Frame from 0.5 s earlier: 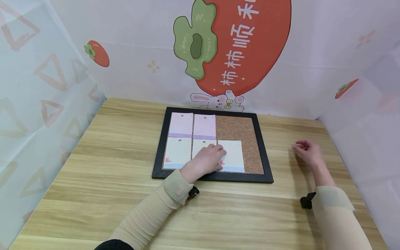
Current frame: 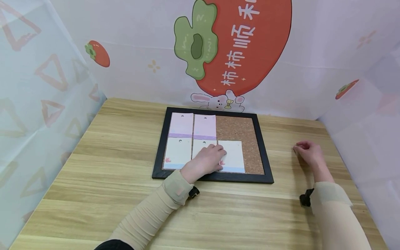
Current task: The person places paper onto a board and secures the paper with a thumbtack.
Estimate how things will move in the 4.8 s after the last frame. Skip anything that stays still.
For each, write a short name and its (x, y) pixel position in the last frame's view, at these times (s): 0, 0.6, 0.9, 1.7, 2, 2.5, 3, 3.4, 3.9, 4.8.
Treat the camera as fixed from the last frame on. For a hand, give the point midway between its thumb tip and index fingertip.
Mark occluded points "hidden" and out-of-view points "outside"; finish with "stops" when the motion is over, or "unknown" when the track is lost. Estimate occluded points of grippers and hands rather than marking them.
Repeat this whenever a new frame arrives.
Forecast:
small metal thumbtack: (294, 148) (294, 148) (294, 148) (294, 148) (294, 148) (292, 147) (291, 144) (290, 143) (287, 143) (281, 137)
right hand: (295, 145) (294, 147) (294, 147) (294, 147) (295, 147) (292, 147) (290, 144) (289, 143) (286, 142) (281, 137)

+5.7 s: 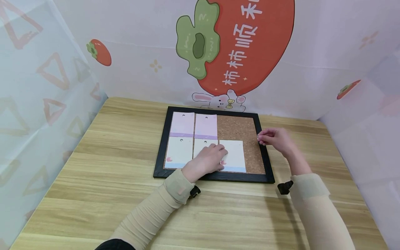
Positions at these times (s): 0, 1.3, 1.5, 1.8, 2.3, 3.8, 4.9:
small metal thumbtack: (258, 136) (234, 141) (232, 142) (232, 142) (231, 142) (230, 144) hidden
right hand: (257, 137) (231, 142) stops

